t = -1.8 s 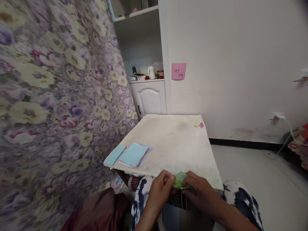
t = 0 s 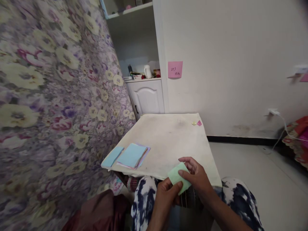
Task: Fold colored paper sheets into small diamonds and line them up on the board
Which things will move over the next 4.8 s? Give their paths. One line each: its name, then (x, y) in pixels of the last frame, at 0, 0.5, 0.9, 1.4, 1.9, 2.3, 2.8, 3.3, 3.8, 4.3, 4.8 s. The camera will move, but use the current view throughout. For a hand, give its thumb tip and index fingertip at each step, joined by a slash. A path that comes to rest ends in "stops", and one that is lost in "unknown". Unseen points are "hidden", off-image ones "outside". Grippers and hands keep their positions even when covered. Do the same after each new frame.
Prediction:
light green folded paper: (180, 178) (180, 175) (179, 172) (175, 172) (178, 150) (178, 139) stops
left hand: (181, 181)/(183, 185) (183, 185)/(182, 191) (180, 184)/(179, 186) (176, 175)/(176, 165) (178, 149)/(180, 146) (177, 138)/(179, 137) (177, 141)/(177, 140) (180, 142)/(179, 142) stops
right hand: (180, 171)/(181, 161) (180, 174)/(180, 161) (180, 171)/(179, 157) (175, 163)/(175, 152) (177, 143)/(178, 135) (188, 131)/(187, 129) (184, 138)/(183, 135) (186, 139)/(184, 135) (185, 138)/(184, 137) (185, 140)/(184, 140) (184, 140)/(182, 139)

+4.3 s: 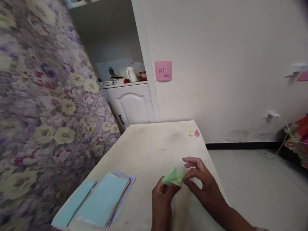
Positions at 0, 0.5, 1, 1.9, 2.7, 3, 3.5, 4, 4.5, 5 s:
left hand: (179, 182)/(176, 177) (179, 183)/(178, 179) (179, 184)/(182, 184) (178, 185)/(184, 185) (176, 181)/(183, 184) (176, 180)/(181, 180) (179, 183)/(180, 181) (181, 185)/(182, 182) (172, 179)/(175, 187) (180, 184)/(181, 180)
right hand: (187, 180)/(185, 183) (185, 181)/(182, 180) (185, 182)/(183, 184) (188, 184)/(184, 188) (188, 187)/(183, 193) (189, 185)/(183, 191) (190, 179)/(185, 177) (181, 184)/(180, 171) (184, 182)/(182, 170) (182, 184)/(181, 173)

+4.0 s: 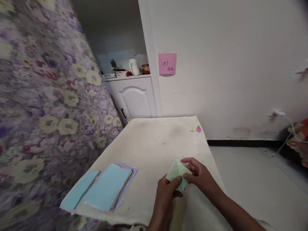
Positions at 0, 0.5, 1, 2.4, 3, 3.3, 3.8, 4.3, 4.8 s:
light green folded paper: (178, 175) (181, 173) (177, 173) (183, 178) (182, 179) (182, 181) (178, 177) (180, 176) (180, 175)
left hand: (182, 177)/(183, 175) (174, 171)/(176, 178) (181, 176)/(182, 172) (184, 178)/(184, 174) (181, 177)/(173, 165) (181, 178)/(179, 176) (177, 175)/(175, 176) (174, 170)/(177, 182) (174, 172)/(175, 172)
right hand: (183, 176)/(182, 164) (185, 174)/(184, 163) (184, 176)/(183, 165) (185, 171)/(182, 172) (183, 171)/(180, 176) (184, 170)/(183, 182) (180, 177)/(182, 178) (182, 171)/(186, 175) (182, 175)/(184, 174)

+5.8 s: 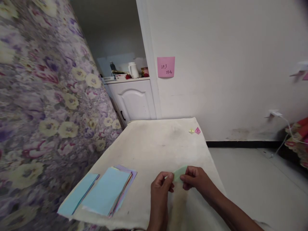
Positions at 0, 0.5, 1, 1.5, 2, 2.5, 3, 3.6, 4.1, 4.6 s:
left hand: (173, 174)/(174, 178) (176, 176)/(176, 182) (180, 178)/(179, 183) (181, 177)/(178, 183) (182, 178)/(181, 182) (181, 180)/(182, 180) (181, 182)/(183, 182) (182, 182)/(184, 182) (179, 180)/(181, 176) unknown
right hand: (181, 177)/(184, 180) (178, 185)/(180, 179) (181, 174)/(182, 178) (186, 173)/(183, 173) (186, 176)/(184, 179) (186, 178)/(182, 180) (187, 180)/(181, 180) (187, 182)/(182, 181) (185, 180)/(178, 178) (187, 181)/(180, 184)

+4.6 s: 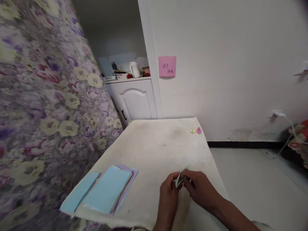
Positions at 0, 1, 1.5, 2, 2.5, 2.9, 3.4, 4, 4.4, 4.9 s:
right hand: (187, 181)/(180, 184) (184, 179)/(188, 187) (183, 178)/(180, 161) (183, 173)/(187, 178) (183, 173)/(188, 178) (185, 171)/(190, 175) (183, 175)/(187, 179) (185, 175)/(186, 173) (182, 177)/(185, 178) (180, 178)/(183, 178)

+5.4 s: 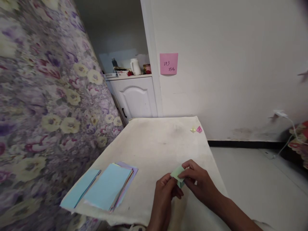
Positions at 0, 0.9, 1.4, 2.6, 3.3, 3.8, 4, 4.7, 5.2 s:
light green folded paper: (179, 175) (180, 173) (181, 175) (182, 178) (185, 180) (186, 182) (185, 182) (179, 176) (178, 175)
left hand: (179, 176)/(181, 182) (177, 173)/(181, 178) (179, 174)/(182, 180) (184, 181)/(185, 181) (186, 183)/(182, 184) (186, 185)/(184, 178) (184, 182)/(183, 180) (181, 176)/(182, 175) (179, 173)/(180, 175)
right hand: (186, 178)/(180, 180) (184, 174)/(182, 170) (182, 173)/(185, 176) (183, 172)/(187, 176) (185, 173)/(185, 174) (185, 176)/(182, 174) (185, 172)/(183, 174) (183, 177)/(185, 180) (187, 177)/(184, 173)

